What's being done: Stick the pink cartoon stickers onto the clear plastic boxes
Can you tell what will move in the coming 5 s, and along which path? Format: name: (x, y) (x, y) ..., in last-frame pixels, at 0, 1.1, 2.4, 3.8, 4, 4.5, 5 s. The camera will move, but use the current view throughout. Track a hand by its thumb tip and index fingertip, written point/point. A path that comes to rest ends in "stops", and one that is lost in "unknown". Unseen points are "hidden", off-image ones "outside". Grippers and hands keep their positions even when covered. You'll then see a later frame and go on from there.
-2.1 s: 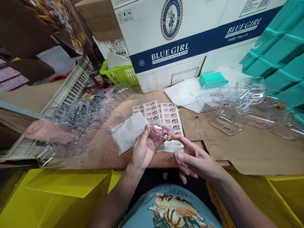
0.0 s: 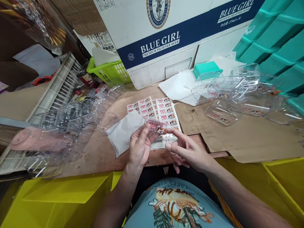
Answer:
clear plastic box: (156, 130) (158, 126) (253, 53) hidden hidden hidden hidden
white backing paper: (124, 132) (124, 132) (115, 137) (180, 84) (184, 84) (185, 85) (188, 83)
clear plastic box with sticker: hidden hidden hidden (213, 80) (221, 65) (219, 70) (219, 70)
left hand: (149, 125)/(151, 125) (153, 125)/(154, 121) (136, 142)/(131, 131) (186, 91)/(187, 87) (192, 93)/(191, 85) (191, 89)/(194, 84) (199, 85)/(199, 81)
right hand: (166, 146)/(162, 132) (166, 145)/(158, 125) (242, 68)/(239, 70) (197, 89)/(201, 93) (206, 54)/(208, 58) (196, 75)/(201, 67) (198, 74)/(204, 64)

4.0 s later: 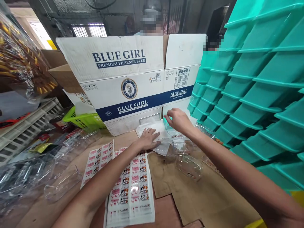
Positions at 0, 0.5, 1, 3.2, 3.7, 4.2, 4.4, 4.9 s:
pink cartoon sticker sheet: (98, 163) (98, 163) (98, 163) (97, 171) (89, 179) (96, 181) (111, 208) (123, 210)
left hand: (160, 143)/(160, 134) (160, 139)/(163, 134) (165, 136)/(165, 132) (87, 208)/(82, 193) (90, 202)/(87, 189) unknown
right hand: (163, 117)/(167, 118) (164, 126)/(167, 119) (164, 126)/(168, 118) (92, 156)/(93, 150) unknown

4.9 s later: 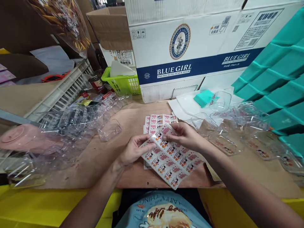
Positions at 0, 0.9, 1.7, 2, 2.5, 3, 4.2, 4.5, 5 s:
pink cartoon sticker sheet: (171, 158) (166, 157) (163, 156) (155, 163) stops
clear plastic box: (110, 130) (110, 130) (110, 130) (110, 130) (110, 130) (110, 130) (151, 141) stops
pink cartoon sticker: hidden (155, 133) (168, 123) (153, 128) (158, 136) (158, 137) (155, 141) (153, 144) (153, 144)
left hand: (156, 147)/(157, 143) (154, 140)/(155, 139) (153, 139)/(157, 130) (160, 145)/(160, 131) (157, 148)/(150, 128) (149, 143)/(148, 134) (154, 148)/(154, 142) stops
right hand: (163, 139)/(167, 140) (156, 137)/(153, 137) (173, 122)/(172, 126) (162, 140)/(159, 133) (165, 141)/(166, 144) (168, 138)/(167, 137) (167, 160)/(163, 147) (165, 162)/(161, 148) (163, 160)/(160, 149)

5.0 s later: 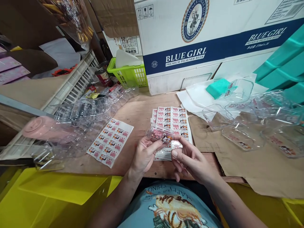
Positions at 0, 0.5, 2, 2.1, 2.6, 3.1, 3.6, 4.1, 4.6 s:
pink cartoon sticker sheet: (110, 142) (110, 142) (110, 142) (110, 140) (145, 133) (159, 153) (162, 150) (164, 149) (164, 149)
clear plastic box: (160, 136) (159, 135) (259, 98) outside hidden hidden hidden hidden hidden
pink cartoon sticker: (162, 136) (161, 135) hidden outside hidden hidden hidden hidden hidden
left hand: (164, 141)/(165, 135) (163, 141)/(163, 134) (145, 141)/(140, 128) (130, 139)/(124, 128) (160, 144)/(163, 136) (157, 129)/(156, 127) (160, 127)/(160, 125) stops
right hand: (172, 153)/(169, 141) (170, 150)/(168, 140) (249, 113)/(273, 89) (290, 96)/outside (170, 130)/(168, 119) (173, 127)/(173, 126) (163, 125)/(160, 123) (166, 119)/(165, 120) (170, 119)/(170, 117)

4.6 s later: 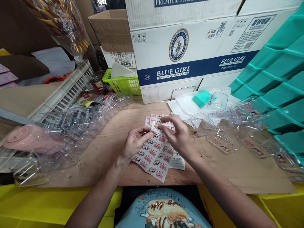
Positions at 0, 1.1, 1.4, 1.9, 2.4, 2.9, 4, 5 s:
pink cartoon sticker sheet: (154, 154) (157, 157) (157, 159) (152, 153) (147, 151) (152, 150) (157, 158) (120, 140)
pink cartoon sticker: hidden hidden hidden hidden hidden hidden (168, 122) (157, 132)
left hand: (153, 134)/(152, 132) (154, 136)/(154, 133) (154, 136)/(154, 134) (150, 133)/(147, 125) (145, 134)/(142, 132) (146, 131)/(146, 130) (154, 135)/(156, 127) (155, 135)/(155, 131)
right hand: (160, 127)/(160, 125) (161, 125)/(161, 130) (161, 126)/(162, 130) (167, 122)/(166, 126) (147, 132)/(150, 119) (159, 136)/(158, 132) (174, 117)/(173, 121) (164, 131)/(164, 133)

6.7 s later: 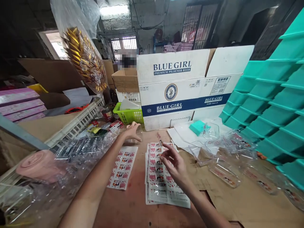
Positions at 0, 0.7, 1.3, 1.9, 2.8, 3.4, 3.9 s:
clear plastic box: (134, 132) (152, 164) (159, 168) (159, 170) (159, 168) stops
pink cartoon sticker: (160, 139) (160, 131) (162, 170) (161, 172) (161, 171) stops
left hand: (140, 141)/(141, 125) (147, 154)/(153, 159) (165, 175)/(164, 167) (166, 179)/(165, 170) (162, 179)/(163, 171) (153, 163)/(162, 165) (152, 163)/(161, 163)
right hand: (161, 156)/(161, 145) (157, 174)/(160, 138) (181, 198)/(171, 176) (178, 192)/(169, 175) (172, 187)/(166, 175) (170, 171)/(170, 176) (173, 171)/(170, 172)

